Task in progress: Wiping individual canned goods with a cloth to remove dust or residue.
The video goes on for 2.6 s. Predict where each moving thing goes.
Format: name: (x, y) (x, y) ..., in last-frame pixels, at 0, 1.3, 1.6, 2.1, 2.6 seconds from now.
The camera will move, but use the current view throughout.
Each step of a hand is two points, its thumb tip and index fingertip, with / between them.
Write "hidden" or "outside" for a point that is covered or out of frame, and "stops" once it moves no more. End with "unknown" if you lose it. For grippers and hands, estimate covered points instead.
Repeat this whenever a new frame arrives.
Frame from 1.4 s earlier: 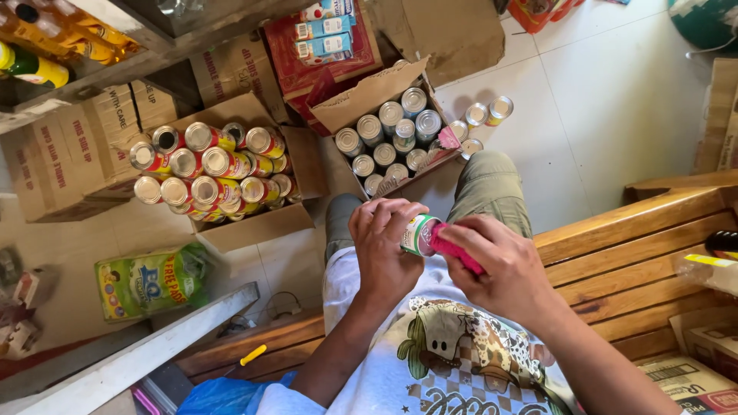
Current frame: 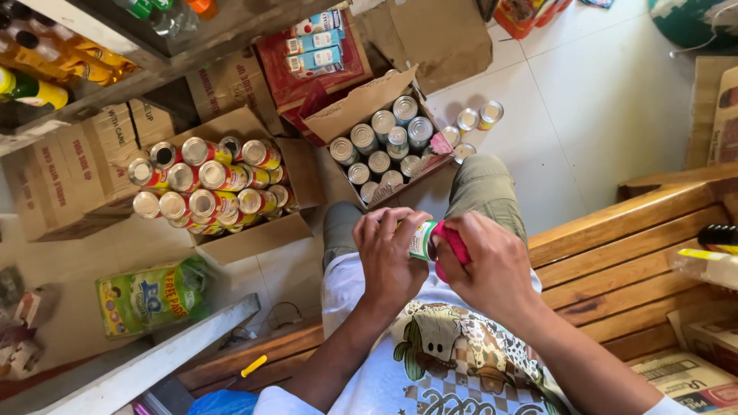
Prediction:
small can with green and white label: (420, 240) (414, 251) (412, 256) stops
bright pink cloth: (451, 246) (445, 257) (440, 264) (524, 191) (541, 261)
left hand: (421, 246)/(431, 214) (422, 256)/(427, 227) (423, 261)/(425, 232) (412, 261)/(415, 233) (416, 260)/(414, 232)
right hand: (440, 241)/(446, 231) (430, 255)/(434, 245) (428, 265)/(429, 247) (512, 214)/(499, 209) (513, 229)/(518, 232)

